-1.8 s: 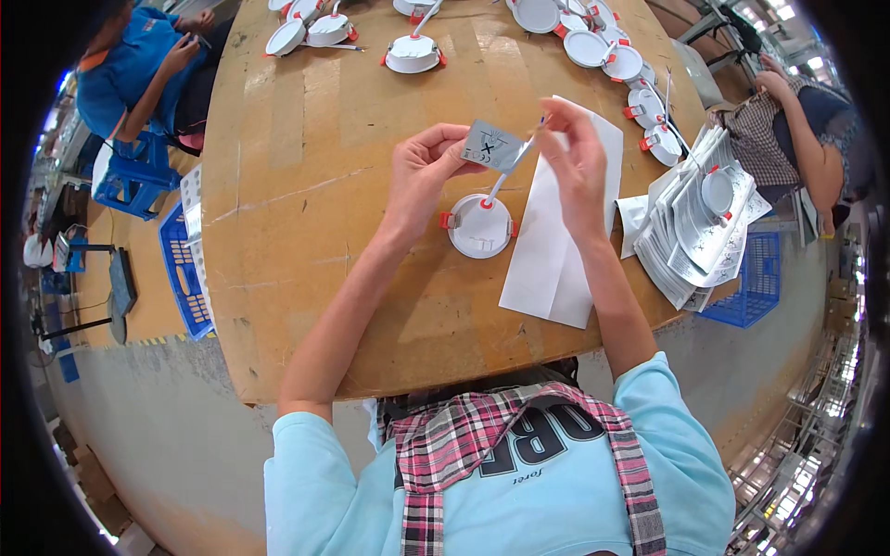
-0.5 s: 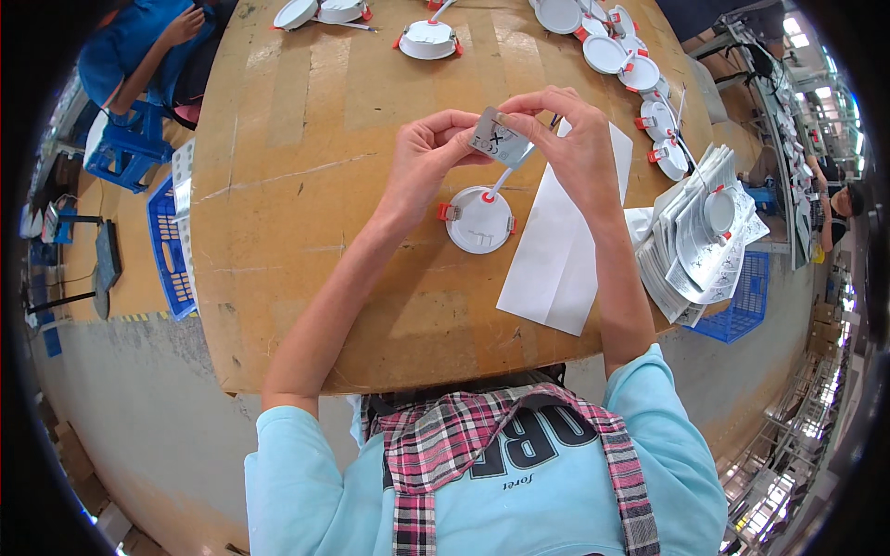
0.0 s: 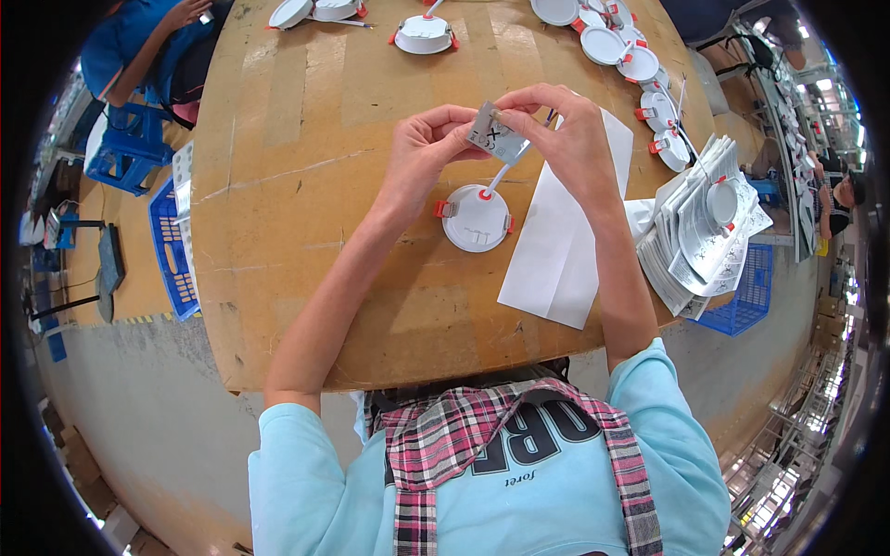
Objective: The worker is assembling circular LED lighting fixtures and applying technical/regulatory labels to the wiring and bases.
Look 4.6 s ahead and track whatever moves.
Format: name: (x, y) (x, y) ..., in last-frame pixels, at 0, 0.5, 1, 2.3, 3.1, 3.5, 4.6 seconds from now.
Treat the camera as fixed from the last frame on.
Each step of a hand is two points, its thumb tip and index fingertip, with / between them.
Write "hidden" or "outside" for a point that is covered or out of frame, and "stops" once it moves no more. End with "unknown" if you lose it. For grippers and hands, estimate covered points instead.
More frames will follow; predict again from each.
small silver regulatory label: (496, 133) (486, 126) (486, 133) (489, 139) (472, 130) (463, 121) (540, 131)
left hand: (476, 123)/(489, 122) (464, 118)/(477, 115) (456, 123)/(471, 124) (466, 113)/(472, 121) (462, 117)/(464, 122) (447, 110)/(450, 105) (501, 172)/(516, 188)
right hand: (507, 117)/(506, 108) (514, 118)/(504, 121) (511, 125)/(502, 128) (504, 130)/(498, 133) (513, 118)/(479, 113) (494, 131)/(476, 118) (526, 131)/(534, 77)

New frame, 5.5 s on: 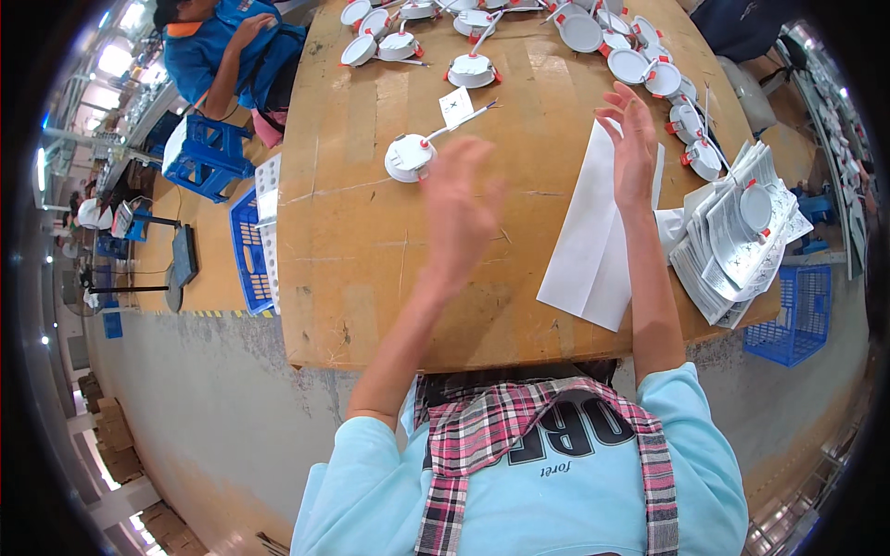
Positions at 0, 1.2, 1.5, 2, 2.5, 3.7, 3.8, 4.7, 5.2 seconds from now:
empty white backing sheet: (595, 229) (555, 239) (536, 226) (485, 210) (258, 223) (295, 317) (282, 313) (421, 153) (452, 159)
left hand: (508, 184)/(488, 149) (536, 224)/(525, 169) (538, 211)/(517, 167) (469, 188)/(464, 169) (244, 237)/(247, 223) (309, 323)/(300, 322) (296, 318)/(287, 316) (424, 168)/(416, 159) (450, 187)/(450, 193)
right hand: (635, 104)/(616, 87) (570, 124)/(580, 110) (533, 115)/(535, 105) (540, 143)/(546, 139) (531, 152)/(528, 148) (410, 261)/(401, 258) (396, 275)/(386, 272) (382, 338)/(367, 330) (371, 337)/(360, 336)

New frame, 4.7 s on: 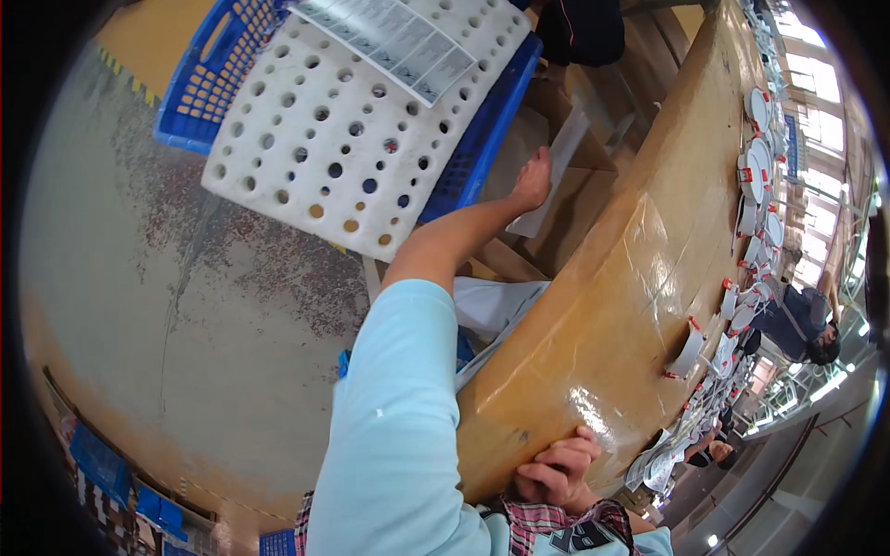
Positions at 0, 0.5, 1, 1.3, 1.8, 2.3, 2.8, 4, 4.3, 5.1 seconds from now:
empty white backing sheet: (556, 164) (564, 195) hidden hidden hidden hidden hidden hidden hidden hidden
round white LED downlight with red clips: (680, 442) (680, 442) (680, 442) (680, 442) (684, 440) (677, 417) (682, 412) (686, 441) stops
sheet of silver printed labels: hidden hidden hidden hidden (673, 458) (673, 451) (658, 449) (607, 434) (687, 435) (604, 450)
left hand: (540, 176)/(543, 158) (535, 214)/(522, 211) (488, 98)/(489, 63) (739, 427)/(746, 418) (653, 467)/(673, 462) (649, 461)/(652, 460) (655, 447)/(658, 448) (635, 437)/(648, 434) (675, 420)/(691, 419) (549, 450)/(584, 444)
right hand: (514, 471)/(517, 470) (512, 475)/(511, 479) (501, 472)/(510, 465) (556, 505)/(563, 501) (684, 452)/(697, 445) (665, 432)/(687, 427) (671, 422)/(691, 421) (630, 435)/(636, 426) (681, 457)/(685, 458) (603, 466)/(612, 461)

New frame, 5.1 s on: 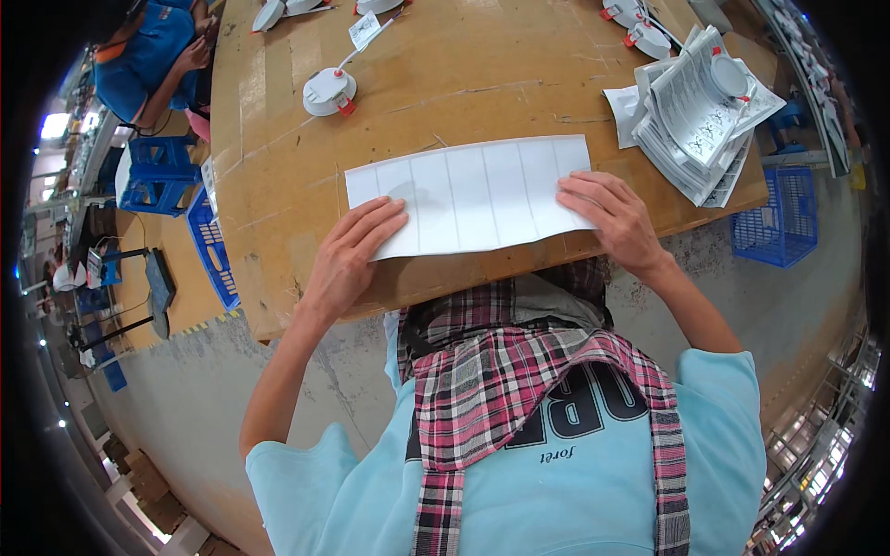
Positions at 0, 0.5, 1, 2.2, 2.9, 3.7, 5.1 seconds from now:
sheet of silver printed labels: (470, 196) (474, 178) (469, 175) (472, 179) (460, 182) (461, 178) (465, 171)
left hand: (365, 250)/(399, 217) (361, 205)/(358, 204) (357, 208)/(350, 214) (354, 213)/(349, 223) (360, 212)/(344, 203) (364, 211)/(367, 196) (440, 221)/(488, 193)
right hand: (590, 212)/(572, 193) (579, 181)/(585, 170) (572, 165)/(586, 153) (567, 154)/(584, 138) (572, 150)/(582, 149) (573, 147)/(584, 147) (569, 142)/(582, 142)

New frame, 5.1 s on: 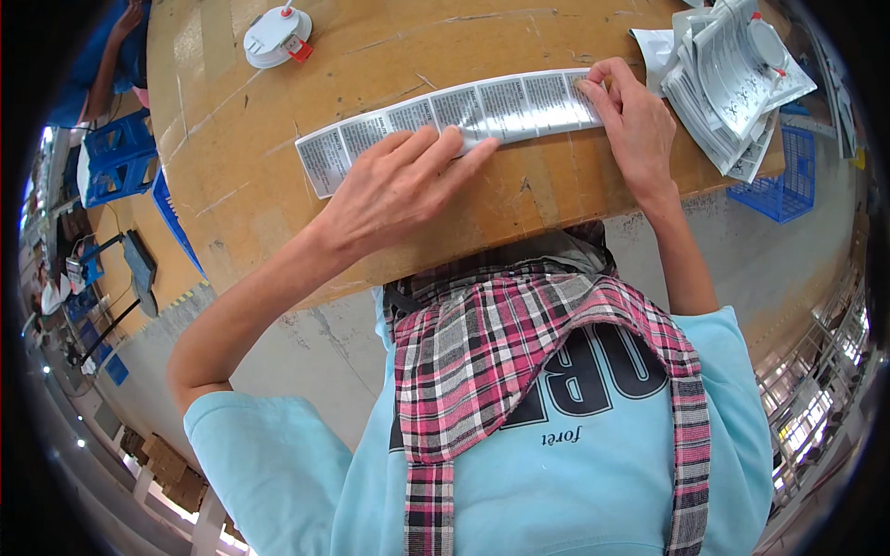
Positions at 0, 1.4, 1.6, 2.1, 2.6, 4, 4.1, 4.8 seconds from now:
sheet of silver printed labels: (456, 117) (469, 112) (468, 110) (463, 111) (438, 114) (470, 151) (486, 141) (470, 211)
left hand: (428, 179)/(487, 145) (446, 162)/(512, 144) (443, 161)/(513, 142) (460, 167)/(511, 143) (360, 195)/(387, 153) (434, 124)/(423, 116) (391, 148)/(380, 142) (314, 243)/(320, 242)
right hand: (585, 84)/(599, 85) (539, 189)/(534, 145) (585, 165)/(579, 131) (542, 157)/(526, 120) (523, 155)/(500, 120) (542, 92)/(542, 80) (564, 92)/(564, 81) (613, 123)/(611, 116)

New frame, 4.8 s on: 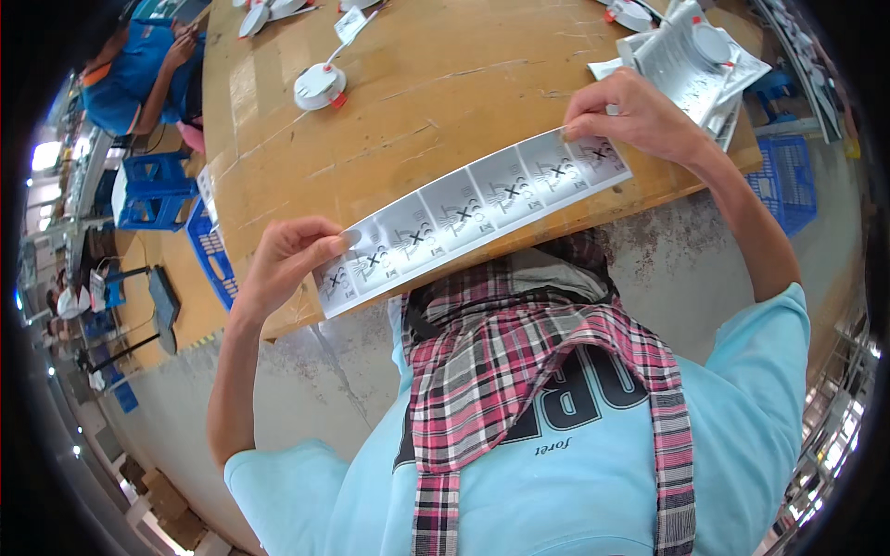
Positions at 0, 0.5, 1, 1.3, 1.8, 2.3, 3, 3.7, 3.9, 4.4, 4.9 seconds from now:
round white LED downlight with red clips: (320, 86) (320, 86) (320, 86) (320, 86) (320, 86) (320, 86) (313, 82) (278, 67) stops
small silver regulatory label: (350, 25) (350, 25) (350, 25) (350, 25) (350, 25) (350, 25) (347, 23) (316, 32) stops
sheet of silver printed labels: (470, 211) (486, 205) (444, 200) (428, 191) (448, 112) (445, 163) (516, 140) (508, 144) (511, 143) stops
round white LED downlight with red clips: hidden outside outside outside outside outside outside outside (364, 20) (362, 53) (362, 53)
left hand: (346, 238)/(351, 244) (347, 281)/(361, 266) (310, 223)/(318, 219) (314, 136)/(320, 138) (447, 89)/(439, 82) (463, 156)/(468, 146) (381, 92)/(362, 74) outside (391, 20)/(355, 2) (448, 93)/(408, 48) (445, 59)/(442, 53)
right hand: (573, 132)/(575, 131) (553, 122)/(555, 126) (560, 136)/(564, 145) (493, 180)/(480, 173) (463, 77)/(450, 92) (533, 41)/(494, 41) (525, 57)/(523, 51) (527, 72)/(528, 54) (530, 72)/(527, 61) (530, 72)/(523, 58) (523, 54)/(525, 25)

